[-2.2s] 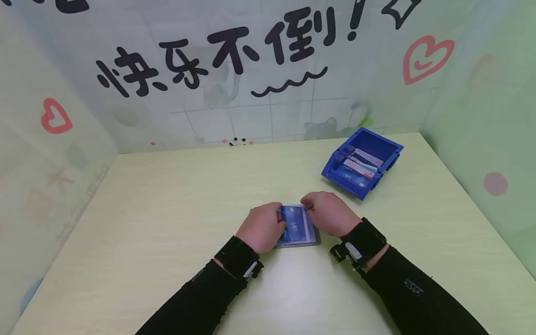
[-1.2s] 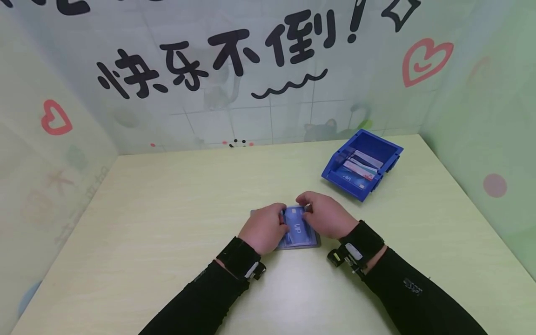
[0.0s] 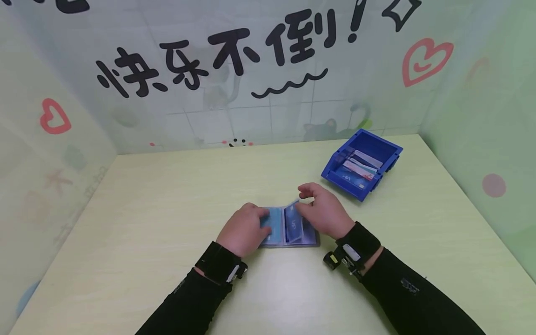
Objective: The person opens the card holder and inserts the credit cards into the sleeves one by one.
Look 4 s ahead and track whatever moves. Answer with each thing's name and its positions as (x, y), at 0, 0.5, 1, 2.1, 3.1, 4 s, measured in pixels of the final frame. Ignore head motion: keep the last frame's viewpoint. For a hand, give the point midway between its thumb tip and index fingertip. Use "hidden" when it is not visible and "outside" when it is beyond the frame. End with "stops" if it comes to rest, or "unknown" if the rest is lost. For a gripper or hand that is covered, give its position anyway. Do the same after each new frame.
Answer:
blue VIP credit card: (293, 223) (282, 222) hidden hidden hidden hidden
right hand: (292, 196) (280, 205) (276, 218) (309, 180) (350, 178) (347, 172)

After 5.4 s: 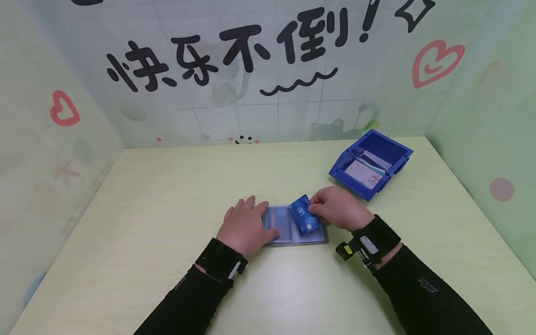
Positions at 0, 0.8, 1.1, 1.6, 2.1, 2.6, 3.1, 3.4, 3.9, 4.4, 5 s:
blue VIP credit card: (304, 215) (298, 219) (293, 222) (287, 222) (281, 224) (276, 224) (276, 224) (275, 223) (274, 223) (273, 219) (276, 211)
left hand: (270, 216) (271, 219) (271, 220) (271, 220) (271, 220) (270, 220) (270, 220) (269, 219) (268, 214) (268, 208) (276, 204)
right hand: (306, 209) (297, 210) (296, 211) (291, 212) (285, 216) (281, 219) (308, 212) (310, 214) (309, 212) (308, 211) (303, 210)

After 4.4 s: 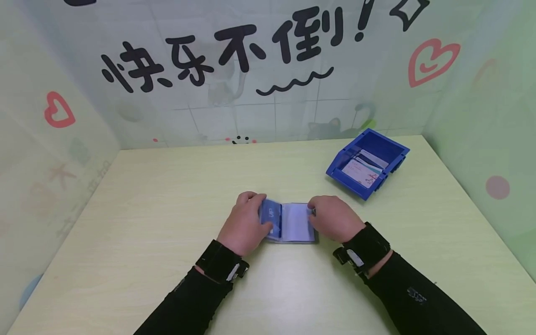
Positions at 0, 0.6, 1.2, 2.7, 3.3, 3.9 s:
left hand: (265, 208) (273, 204) (282, 208) (282, 220) stops
right hand: (305, 210) (300, 210) (297, 211) (290, 210) (282, 213) (285, 224)

